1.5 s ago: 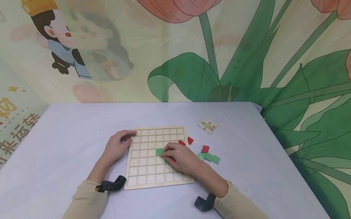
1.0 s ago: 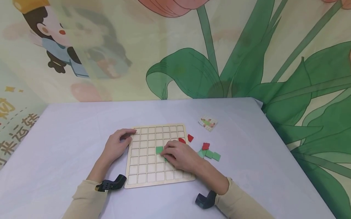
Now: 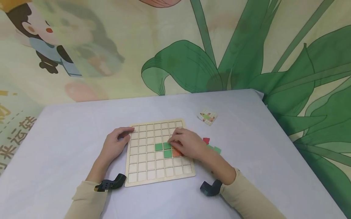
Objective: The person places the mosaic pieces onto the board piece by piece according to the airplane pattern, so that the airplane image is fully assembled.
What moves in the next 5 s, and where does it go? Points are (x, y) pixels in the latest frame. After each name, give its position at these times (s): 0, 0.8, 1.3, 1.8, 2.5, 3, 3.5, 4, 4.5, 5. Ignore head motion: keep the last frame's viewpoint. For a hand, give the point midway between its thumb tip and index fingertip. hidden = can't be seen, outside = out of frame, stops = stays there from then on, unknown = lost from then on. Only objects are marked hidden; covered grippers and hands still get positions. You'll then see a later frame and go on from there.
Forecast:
green square tile: (201, 149) (201, 149) (200, 148) (194, 146) (193, 143) (191, 139) (185, 134) (160, 142) (153, 143) (152, 147)
right hand: (170, 144) (199, 147) (197, 152) (195, 148) (193, 143) (192, 140) (183, 135) (158, 142) (151, 142) (151, 147)

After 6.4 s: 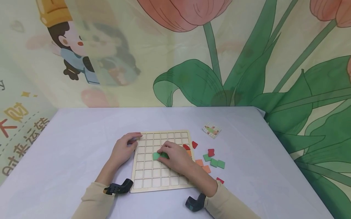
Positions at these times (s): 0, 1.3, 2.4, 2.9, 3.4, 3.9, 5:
green square tile: (207, 158) hidden (207, 155) (206, 153) (202, 145) (199, 136) (168, 154)
right hand: (156, 157) (180, 147) (204, 156) (204, 155) (205, 150) (195, 140) (167, 153)

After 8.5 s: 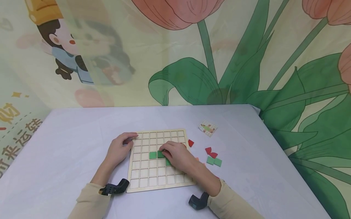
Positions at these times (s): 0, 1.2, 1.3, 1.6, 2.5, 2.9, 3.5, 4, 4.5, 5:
green square tile: (161, 155) (160, 159) (160, 159) (161, 158) (161, 159) (161, 159) (160, 160) stops
right hand: (160, 153) (157, 157) (157, 157) (158, 154) (162, 153) (174, 145) (160, 160) (160, 163) (161, 165) (176, 160)

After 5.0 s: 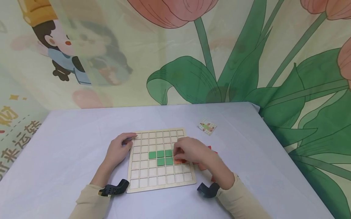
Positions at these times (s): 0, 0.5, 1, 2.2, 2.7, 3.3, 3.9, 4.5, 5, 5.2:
green square tile: hidden hidden hidden (198, 145) (190, 146) (191, 144) (181, 144) (167, 151) (163, 157) (162, 158)
right hand: (175, 159) (205, 157) (198, 151) (195, 149) (189, 149) (189, 147) (177, 148) (165, 152) (162, 157) (160, 158)

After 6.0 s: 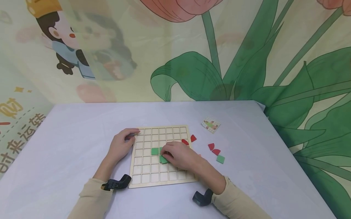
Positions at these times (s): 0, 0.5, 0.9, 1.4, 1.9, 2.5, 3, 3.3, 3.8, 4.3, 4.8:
green square tile: (163, 159) (164, 158) (165, 157) (164, 158) (161, 160) (161, 160) (157, 159) stops
right hand: (161, 157) (162, 162) (163, 163) (161, 163) (159, 166) (157, 164) (156, 163) stops

